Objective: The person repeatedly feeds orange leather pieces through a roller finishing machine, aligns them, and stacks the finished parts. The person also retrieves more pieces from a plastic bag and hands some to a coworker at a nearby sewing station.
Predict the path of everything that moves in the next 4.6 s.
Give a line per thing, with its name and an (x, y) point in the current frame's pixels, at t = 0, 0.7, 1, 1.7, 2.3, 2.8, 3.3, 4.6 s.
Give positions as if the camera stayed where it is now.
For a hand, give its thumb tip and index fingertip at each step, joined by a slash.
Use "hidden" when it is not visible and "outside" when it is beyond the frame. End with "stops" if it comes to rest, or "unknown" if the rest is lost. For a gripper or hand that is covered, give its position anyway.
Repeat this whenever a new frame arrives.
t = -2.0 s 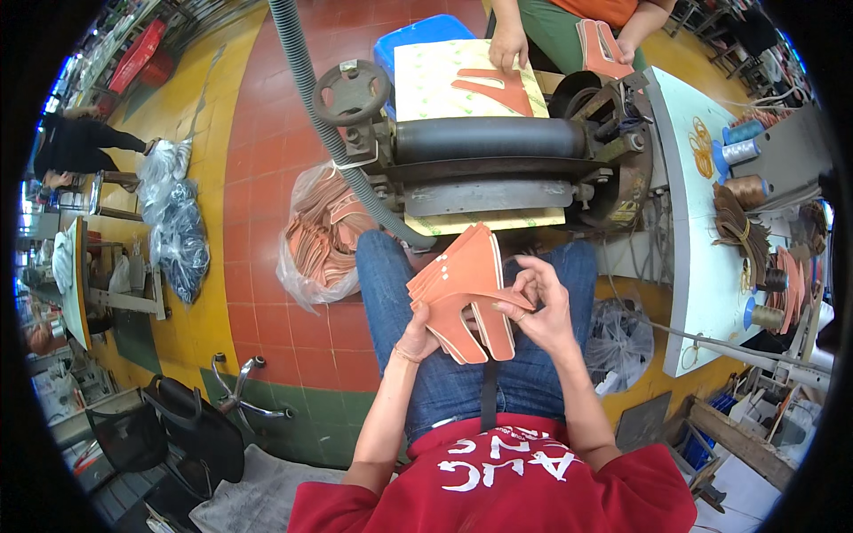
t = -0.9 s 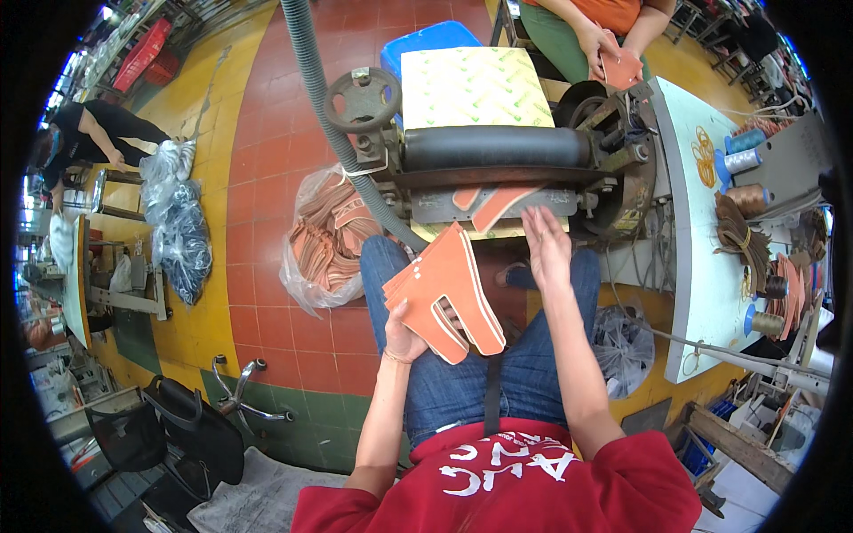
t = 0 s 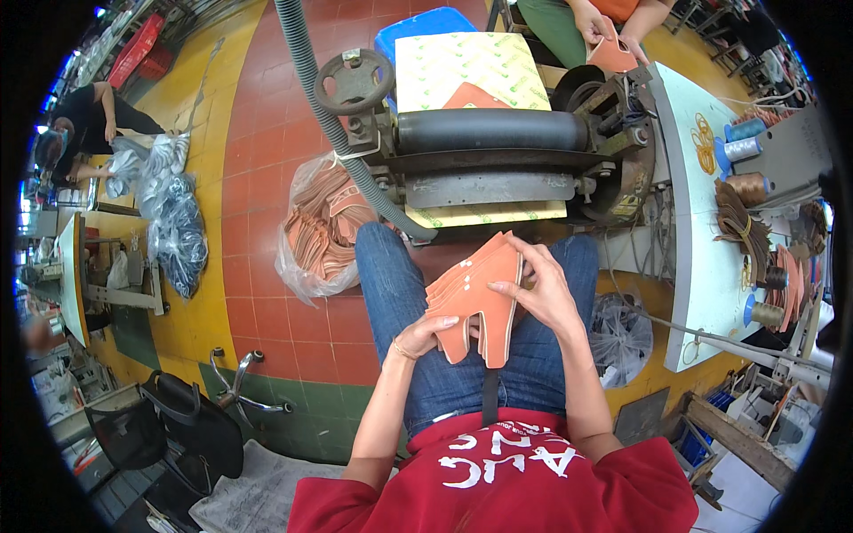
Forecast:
stack of orange leather pieces: (473, 286) (476, 284) (476, 290) (452, 272) (444, 268) (462, 270) (471, 277) (446, 270)
orange leather piece: hidden hidden hidden (512, 266) (515, 198) (486, 103) (486, 103) hidden
left hand: (452, 319)/(474, 298) (456, 319)/(478, 301) (453, 321)/(479, 303) (417, 281)/(449, 263) (422, 284)/(447, 265) (438, 295)/(465, 275) (448, 305)/(473, 291) (402, 285)/(443, 270)
right hand: (497, 286)/(512, 243) (509, 267)/(515, 245) (509, 273)/(514, 255) (529, 266)/(528, 253) (538, 200)/(531, 202) (504, 266)/(514, 241) (500, 267)/(517, 247) (502, 241)/(515, 218)

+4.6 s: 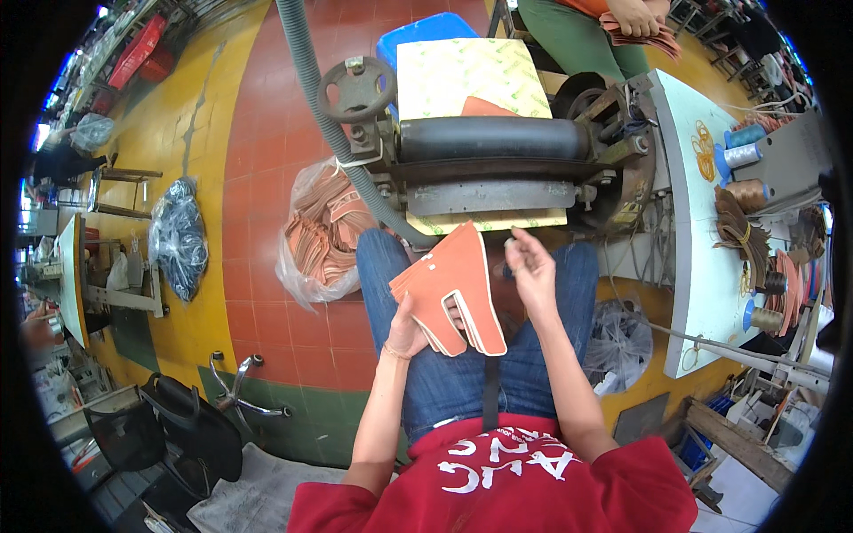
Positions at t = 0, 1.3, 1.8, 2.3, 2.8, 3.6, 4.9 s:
stack of orange leather pieces: (446, 277) (433, 278) (443, 275) (470, 284) (471, 292) (463, 275) (440, 283)
orange leather piece: hidden (504, 234) (473, 172) (473, 172) hidden hidden hidden
orange leather piece: hidden hidden hidden hidden hidden (490, 296) (510, 209)
left hand: (403, 292)/(444, 278) (395, 285)/(435, 265) (389, 290)/(441, 275) (429, 303)/(469, 289) (433, 314)/(469, 300) (400, 290)/(460, 277) (397, 296)/(420, 273)
right hand: (503, 248)/(515, 226) (527, 239)/(520, 241) (530, 230)/(536, 218) (507, 260)/(519, 238) (507, 270)/(507, 248) (501, 317)/(512, 289) (508, 217)/(499, 215)

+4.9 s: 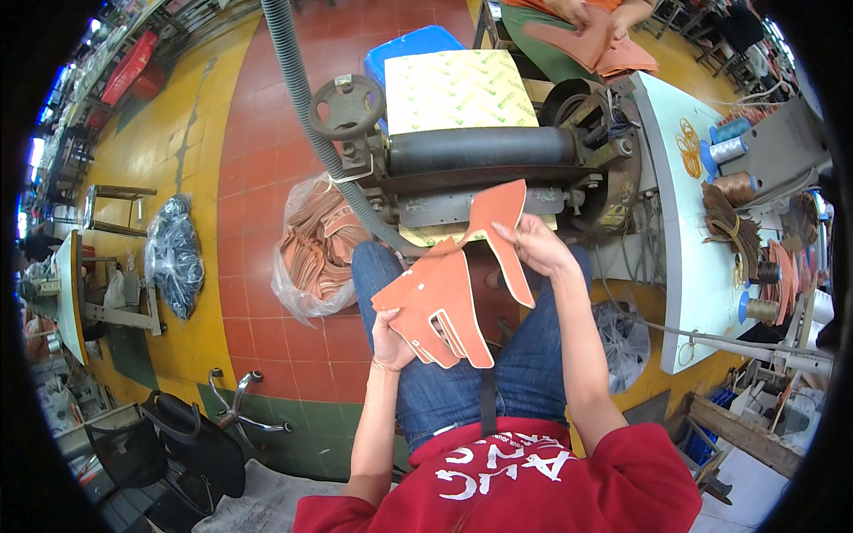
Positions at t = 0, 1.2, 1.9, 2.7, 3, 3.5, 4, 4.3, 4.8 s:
stack of orange leather pieces: (435, 293) (449, 289) (449, 282) (429, 271) (424, 270) (425, 271) (403, 263) (403, 280) (412, 283)
orange leather piece: (498, 217) (469, 124) (469, 124) (469, 124) (469, 124) (469, 124) (469, 124) hidden hidden
orange leather piece: hidden hidden (476, 302) (517, 307) (515, 292) (522, 297) (481, 235) (484, 201) (516, 276)
left hand: (392, 307)/(414, 284) (418, 311)/(442, 285) (420, 299)/(449, 284) (428, 289)/(440, 278) (429, 310)/(431, 278) (455, 317)/(445, 288) (420, 292)/(420, 276) (411, 312)/(410, 297) (421, 313)/(421, 298)
right hand: (498, 225)/(489, 224) (502, 282)/(505, 266) (490, 312)/(488, 297) (537, 315)/(521, 306) (549, 297)/(535, 291) (555, 302)/(539, 294) (504, 257)/(495, 254) (510, 213)/(502, 210) (555, 292)/(545, 292)

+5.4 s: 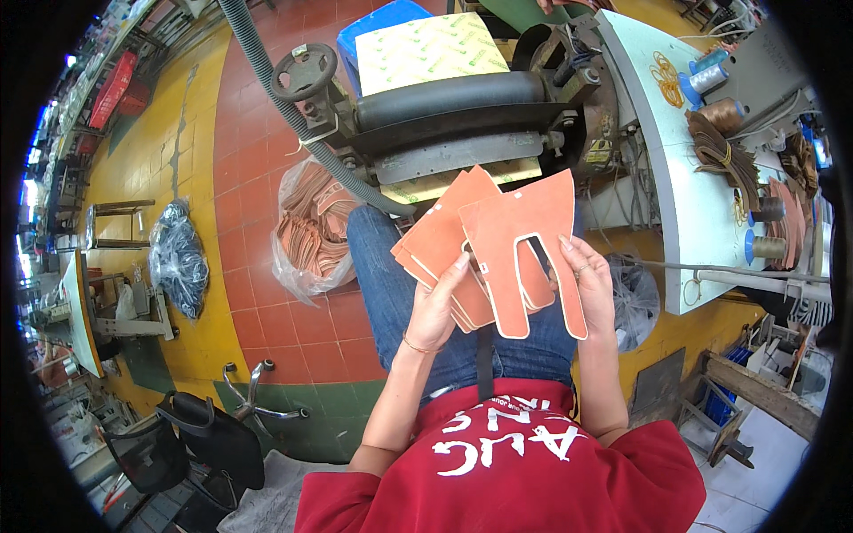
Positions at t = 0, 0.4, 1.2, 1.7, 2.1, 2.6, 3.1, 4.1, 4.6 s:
stack of orange leather pieces: (440, 240) (443, 243) (448, 245) (451, 245) (454, 242) (473, 246) (481, 245) (413, 235) (409, 229)
orange leather piece: (522, 223) (533, 223) (558, 223) (557, 226) (560, 220) (606, 212) (725, 184) (721, 196) (721, 196)
orange leather piece: hidden hidden hidden hidden hidden hidden hidden (474, 201) (486, 40)
left hand: (454, 257)/(462, 233) (404, 249)/(464, 230) (393, 249)/(458, 230) (393, 251)/(453, 231) (392, 250)/(455, 232) (393, 248)/(459, 229) (395, 252)/(458, 232) (401, 242)/(429, 227) (393, 246)/(421, 234)
right hand: (566, 241)/(554, 238) (575, 248)/(567, 239) (603, 244)/(593, 238) (600, 246)/(591, 239) (596, 251)/(587, 240) (625, 263)/(621, 238) (723, 208)/(757, 217) (514, 205)/(516, 205) (506, 163)/(510, 151)

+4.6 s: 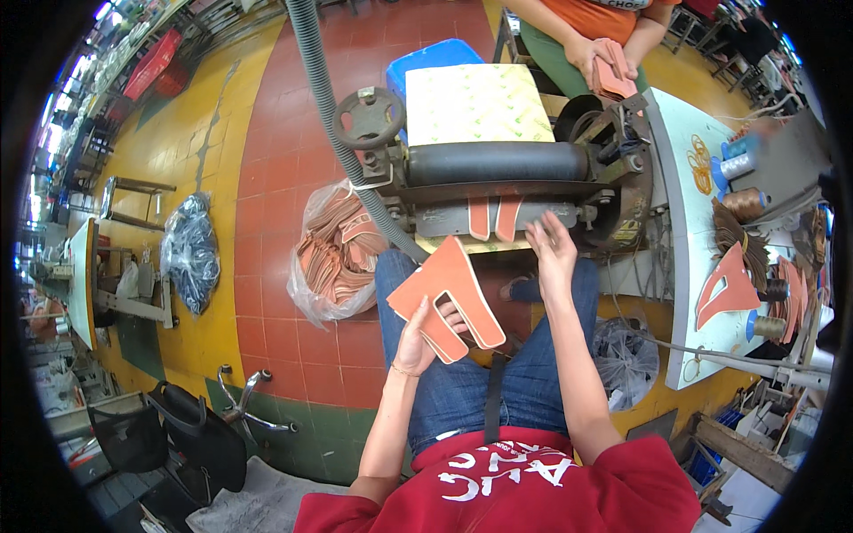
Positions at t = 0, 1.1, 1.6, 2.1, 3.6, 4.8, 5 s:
stack of orange leather pieces: (440, 282) (486, 294) (509, 300) (518, 302) (514, 295) (527, 300) (528, 298)
orange leather piece: (730, 282) (720, 272) (710, 261) (692, 297) (725, 397) (728, 392) (719, 383)
left hand: (422, 297)/(449, 288) (454, 301)/(484, 299) (478, 311)/(507, 306) (490, 319)/(516, 311) (487, 296)/(506, 291) (531, 286)/(537, 283) (534, 286)/(540, 284)
right hand: (539, 229)/(544, 217) (712, 276)/(742, 310) (718, 289)/(715, 280) (716, 336)/(713, 312) (728, 390)/(728, 393) (728, 391)/(730, 389) (720, 391)/(721, 388)

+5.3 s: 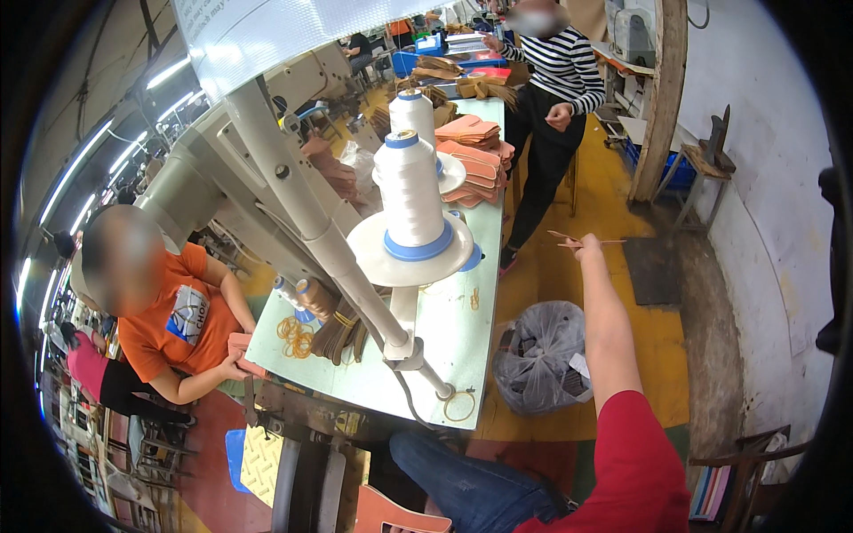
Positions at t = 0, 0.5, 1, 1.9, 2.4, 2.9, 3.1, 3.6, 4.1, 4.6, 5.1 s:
stack of orange leather pieces: (384, 512) (383, 513) (389, 513) (371, 507) (373, 515) (367, 510) (362, 513) outside outside outside (342, 505)
orange leather piece: hidden hidden hidden hidden hidden outside outside (315, 509) (324, 511) (268, 489) (268, 489)
left hand: (365, 514)/(386, 493) (365, 513)/(387, 491) (364, 517)/(387, 494) outside/(374, 506) outside/(390, 515) outside/(389, 516) outside/(383, 516) outside outside outside outside
right hand: (584, 237)/(584, 239) (583, 229)/(582, 231) (586, 224)/(586, 225) (515, 444)/(514, 441) (387, 509)/(380, 488) (401, 509)/(400, 505) (395, 496)/(394, 492) (362, 472)/(362, 476) (351, 479)/(352, 478) (359, 487)/(359, 473) (363, 499)/(371, 503)

